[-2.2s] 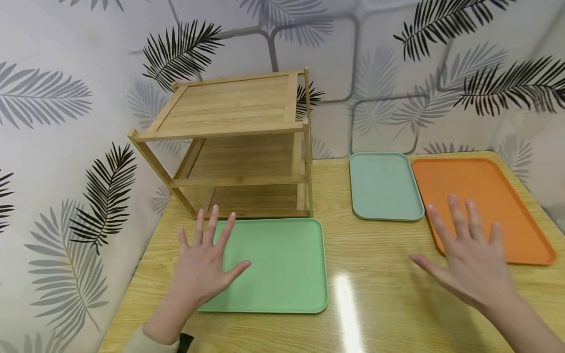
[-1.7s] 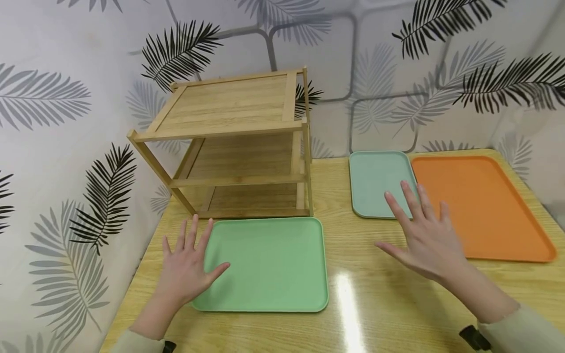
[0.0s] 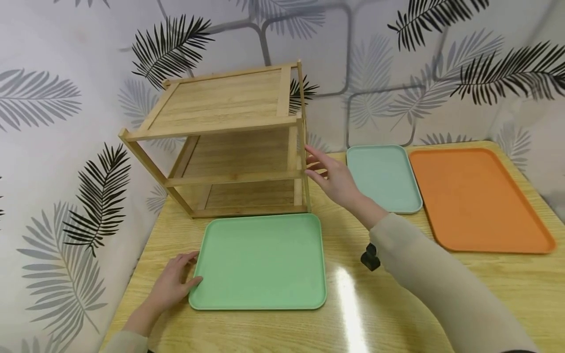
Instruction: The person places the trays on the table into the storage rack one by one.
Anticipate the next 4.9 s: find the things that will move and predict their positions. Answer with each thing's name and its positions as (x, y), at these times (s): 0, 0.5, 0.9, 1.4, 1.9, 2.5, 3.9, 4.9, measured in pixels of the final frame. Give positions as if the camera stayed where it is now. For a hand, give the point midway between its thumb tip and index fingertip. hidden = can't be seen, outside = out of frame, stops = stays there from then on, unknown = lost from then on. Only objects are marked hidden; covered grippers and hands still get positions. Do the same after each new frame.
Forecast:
green tray: (260, 261) (260, 261) (256, 263) (248, 268) (237, 272) (232, 245) (248, 212) (246, 209)
left hand: (209, 257) (207, 257) (204, 258) (195, 255) (180, 252) (179, 240) (199, 219) (221, 241)

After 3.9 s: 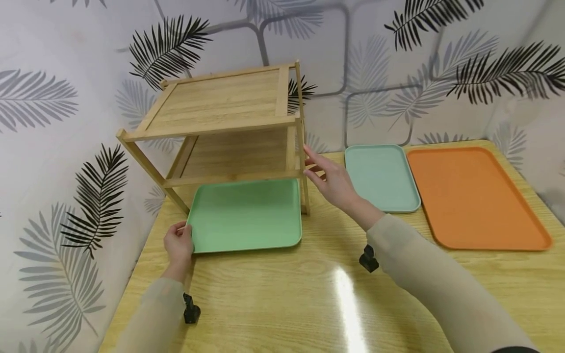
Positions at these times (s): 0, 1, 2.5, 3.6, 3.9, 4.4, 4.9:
green tray: (246, 213) (245, 209) (249, 191) stops
left hand: (198, 220) (220, 242) (227, 208) (147, 168) (150, 162) (160, 163) (160, 163)
right hand: (305, 160) (305, 161) (305, 161) (307, 164) (323, 167) (348, 193) (349, 204)

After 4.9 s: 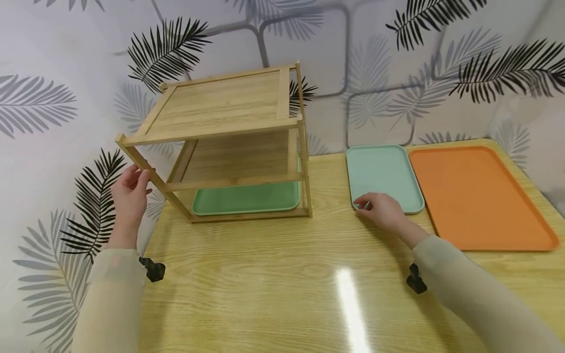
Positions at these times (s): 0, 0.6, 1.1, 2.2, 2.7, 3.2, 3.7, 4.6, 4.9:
small light blue tray: (384, 178) (377, 182) (369, 196) (364, 205) (365, 208) (381, 218) (328, 243) (248, 201) (236, 198)
right hand: (351, 205) (350, 213) (362, 233) (400, 199) (402, 194) (423, 203) (374, 209) (300, 185) (290, 183)

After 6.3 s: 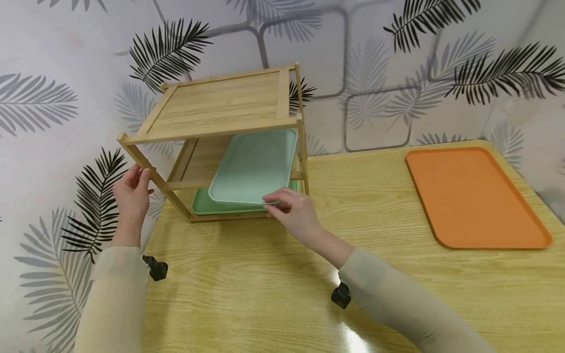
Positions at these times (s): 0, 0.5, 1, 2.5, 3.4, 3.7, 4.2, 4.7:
small light blue tray: (256, 165) (254, 158) (251, 155) (240, 168) (240, 170) (241, 172) (243, 155) (244, 153)
right hand: (267, 203) (277, 189) (268, 186) (256, 190) (275, 177) (270, 183) (260, 175) (260, 172)

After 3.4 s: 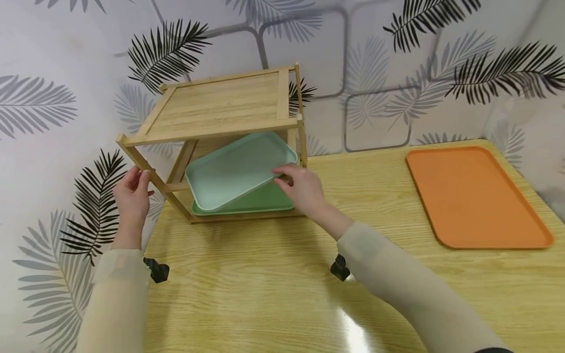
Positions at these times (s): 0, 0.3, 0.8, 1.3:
small light blue tray: (240, 171) (241, 173) (243, 156) (244, 153)
right hand: (275, 178) (270, 183) (260, 176) (260, 172)

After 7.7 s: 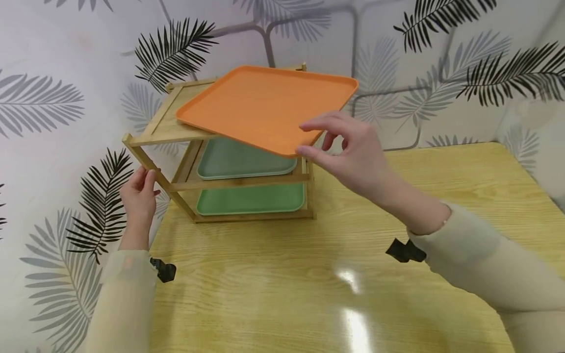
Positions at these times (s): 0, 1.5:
orange tray: (269, 106) (225, 100)
right hand: (300, 144) (290, 122)

